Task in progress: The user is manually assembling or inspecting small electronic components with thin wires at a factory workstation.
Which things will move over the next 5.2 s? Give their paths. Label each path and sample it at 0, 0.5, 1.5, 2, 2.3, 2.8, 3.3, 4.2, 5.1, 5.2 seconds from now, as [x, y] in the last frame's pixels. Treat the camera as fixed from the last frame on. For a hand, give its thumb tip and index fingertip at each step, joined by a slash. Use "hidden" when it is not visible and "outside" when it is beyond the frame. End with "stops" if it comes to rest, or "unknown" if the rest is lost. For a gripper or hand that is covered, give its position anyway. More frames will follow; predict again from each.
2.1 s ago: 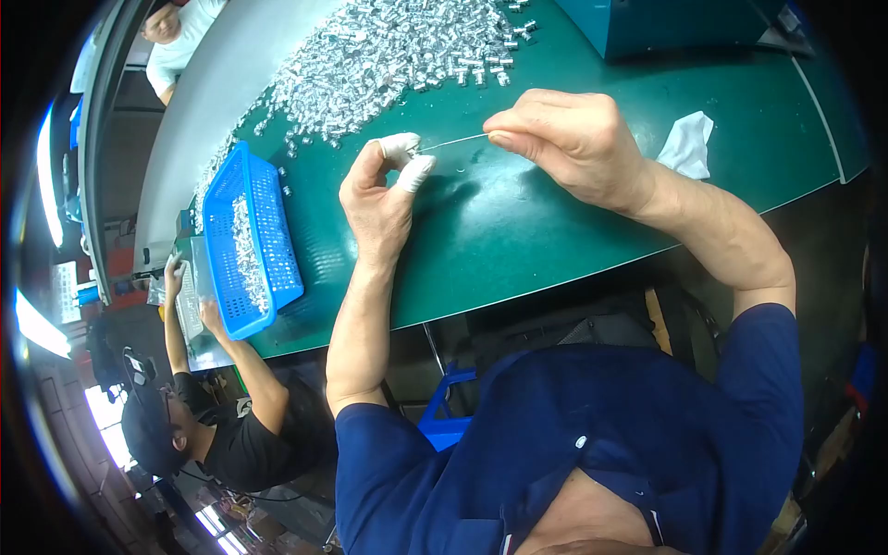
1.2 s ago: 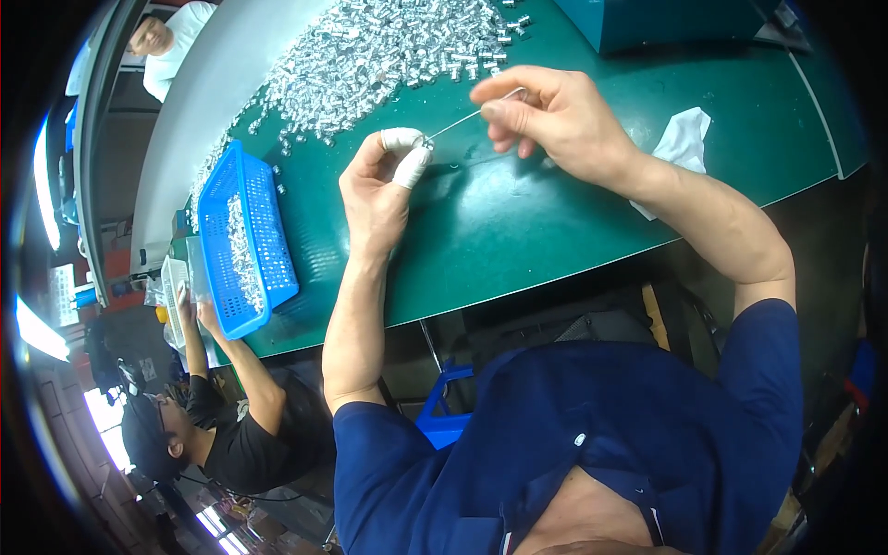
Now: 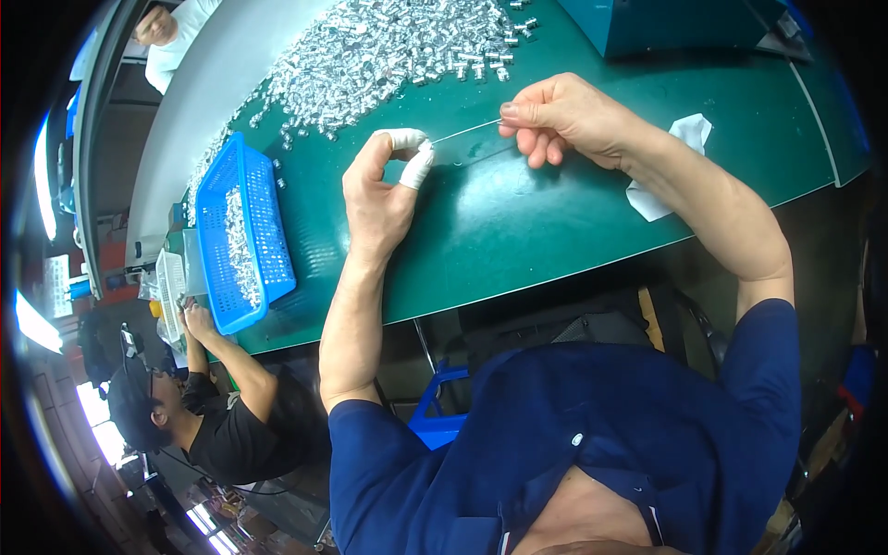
right hand: [504, 118]/[507, 135] [500, 109]/[508, 133] [503, 118]/[504, 100] [500, 120]/[503, 107] [495, 119]/[496, 126] [498, 112]/[499, 114] [493, 124]/[502, 139] [492, 133]/[508, 131] [496, 136]/[498, 117] [491, 124]/[501, 126]

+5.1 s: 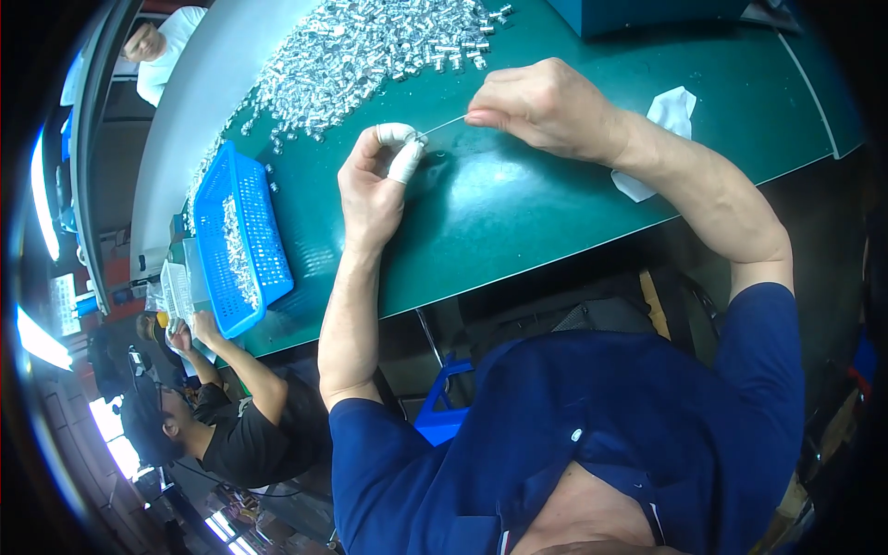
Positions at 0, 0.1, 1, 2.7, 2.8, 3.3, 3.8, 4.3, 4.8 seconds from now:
small silver metal part: [420, 137] [420, 137] [417, 137] [390, 140] [391, 140] [411, 139] [430, 141] [434, 141] [421, 142]
left hand: [421, 148]/[414, 136] [418, 148]/[409, 135] [417, 149]/[409, 134] [408, 147]/[386, 130] [408, 147]/[387, 129] [410, 149]/[400, 128] [434, 153]/[422, 137] [437, 153]/[425, 138] [423, 148]/[411, 138]
right hand: [474, 125]/[476, 105] [470, 113]/[481, 115] [475, 128]/[486, 126] [481, 117]/[483, 106] [481, 123]/[485, 113] [477, 125]/[478, 117] [471, 83]/[477, 105] [467, 97]/[472, 112] [471, 113]/[475, 104]

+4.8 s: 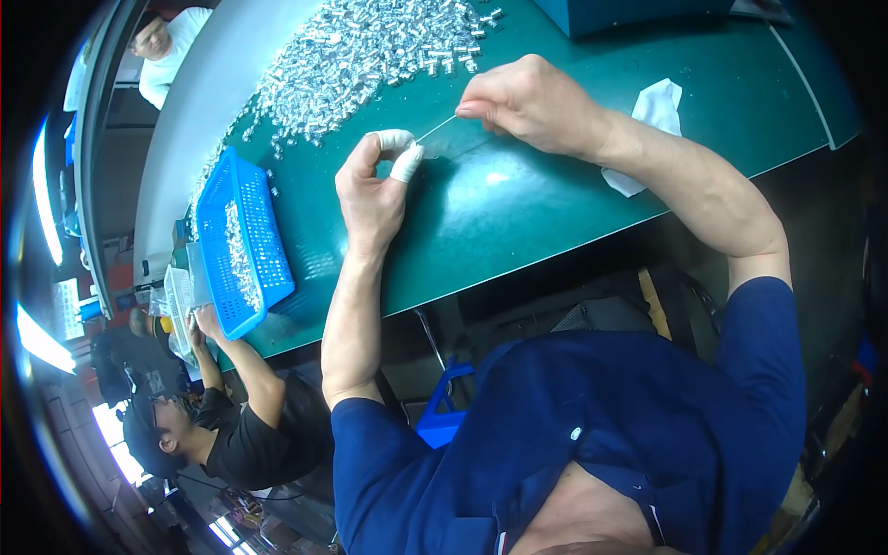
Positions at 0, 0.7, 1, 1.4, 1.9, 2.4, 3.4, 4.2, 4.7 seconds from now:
right hand: [461, 115]/[467, 106] [465, 118]/[473, 124] [462, 123]/[469, 116] [462, 126]/[472, 113] [461, 129]/[472, 120] [463, 126]/[476, 124] [457, 130]/[464, 125] [460, 130]/[465, 114] [469, 136]/[480, 131]

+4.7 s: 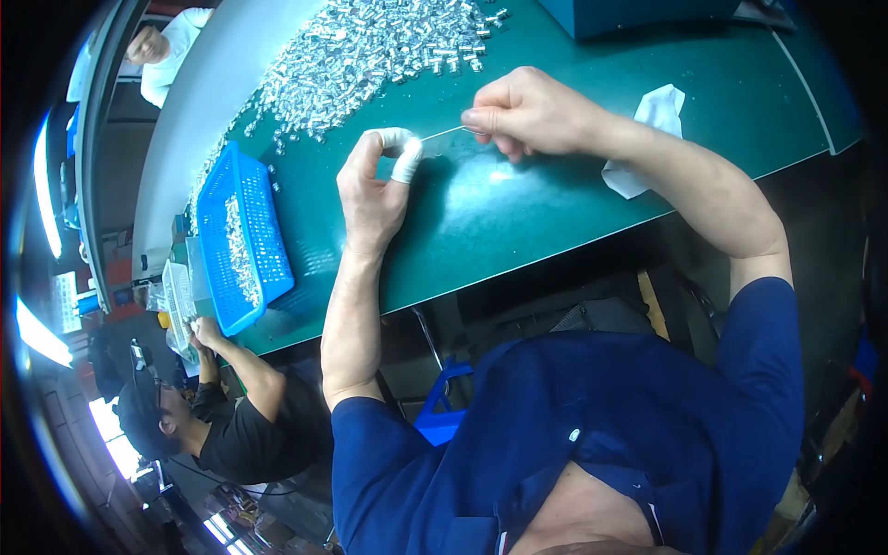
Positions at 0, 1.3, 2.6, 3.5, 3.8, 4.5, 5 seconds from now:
thin wire tool with loop handle: [448, 130] [459, 59] [438, 115] [442, 126] [442, 128] [446, 132] [444, 135]
small silver metal part: [416, 142] [372, 124] [392, 130] [399, 134] [402, 134] [414, 141] [426, 145]
left hand: [419, 147]/[406, 141] [371, 130]/[361, 119] [392, 142]/[386, 122] [398, 143]/[390, 124] [403, 145]/[395, 129] [415, 149]/[408, 138] [429, 153]/[420, 145]
right hand: [475, 133]/[485, 128] [489, 47]/[496, 79] [473, 112]/[477, 113] [474, 119]/[488, 128] [468, 127]/[477, 119] [474, 132]/[482, 123] [463, 137]/[475, 126]

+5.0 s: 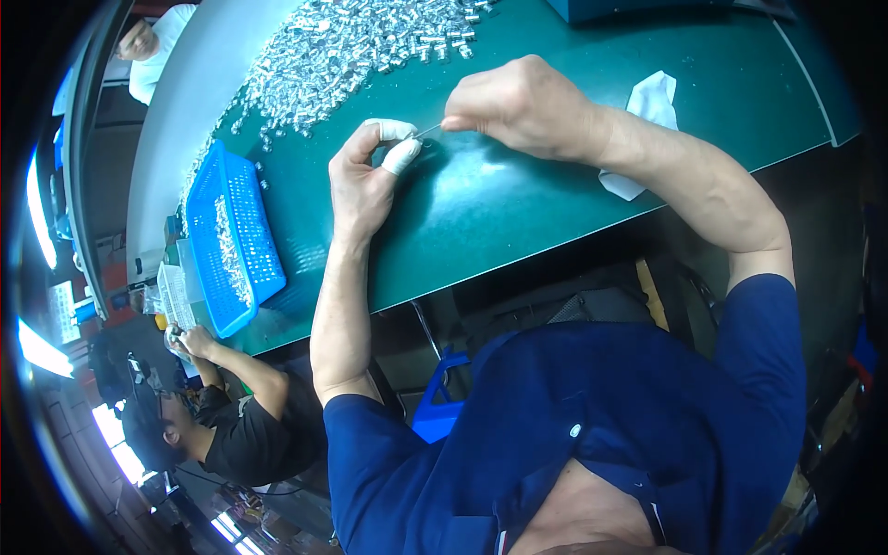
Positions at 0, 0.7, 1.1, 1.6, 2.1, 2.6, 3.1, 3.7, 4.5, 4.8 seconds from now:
thin wire tool with loop handle: [431, 128] [440, 118] [439, 119] [443, 118] [440, 117] [431, 124] [428, 76] [425, 75] hidden hidden
small silver metal part: [413, 137] [405, 131] [402, 129] [401, 126] [400, 128] [398, 127] hidden hidden hidden hidden
white wiping cloth: [652, 107] [652, 107] [652, 107] [652, 107] [652, 107] [652, 107] [652, 107] [652, 107] [658, 155] [326, 161]
left hand: [417, 146]/[408, 138] [404, 135]/[394, 126] [405, 135]/[393, 126] [402, 135]/[390, 127] [403, 135]/[391, 127] [401, 135]/[388, 127] [374, 136]/[365, 126] [210, 219]/[202, 216] [627, 164]/[627, 146] [337, 161]/[334, 151]
right hand: [451, 130]/[463, 117] [460, 105]/[472, 120] [450, 101]/[470, 129] [458, 107]/[475, 116] [458, 108]/[473, 118] [455, 114]/[456, 107] [466, 65]/[476, 78] [465, 63]/[475, 78] outside outside

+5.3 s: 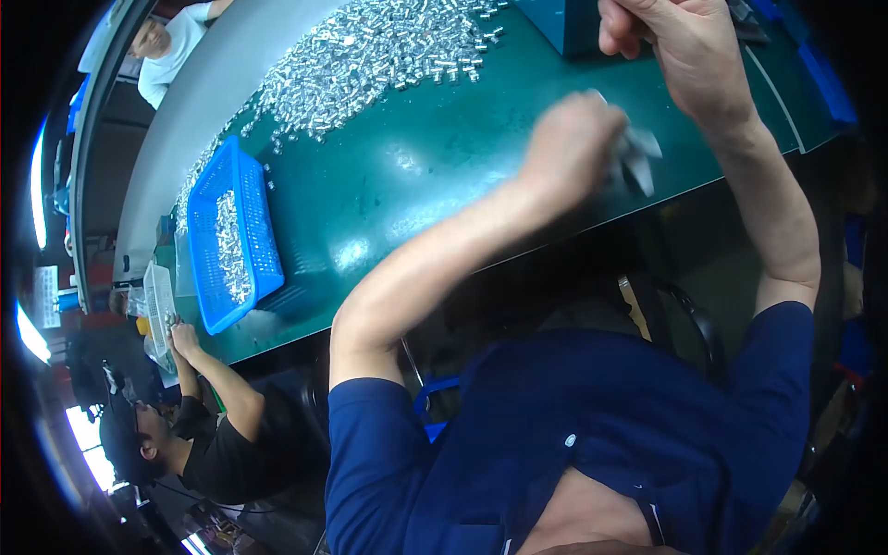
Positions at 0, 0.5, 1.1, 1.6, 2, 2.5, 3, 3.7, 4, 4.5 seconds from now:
thin wire tool with loop handle: hidden [533, 27] [444, 82] [447, 86] [453, 92] [452, 103] [447, 106] [449, 110] [462, 105] [461, 91]
white wiping cloth: [633, 150] [577, 60] stops
small silver metal part: hidden hidden hidden [407, 121] [405, 123] [407, 122] [402, 120] [417, 127] [431, 132] [425, 127]
left hand: [614, 142]/[613, 133] [479, 88]/[476, 74] [425, 112]/[426, 105] [402, 123]/[405, 108] [402, 128]/[398, 114] [407, 132]/[396, 117] [397, 126]/[391, 109] [414, 137]/[404, 122] [434, 141]/[426, 126] [427, 136]/[423, 125]
right hand: outside [570, 32]/[555, 51] [477, 64]/[472, 75] [485, 76]/[473, 73] [488, 87]/[482, 79] [486, 106]/[480, 91] [488, 114]/[481, 98] [480, 114]/[474, 101] [482, 87]/[470, 94] [485, 77]/[466, 77]

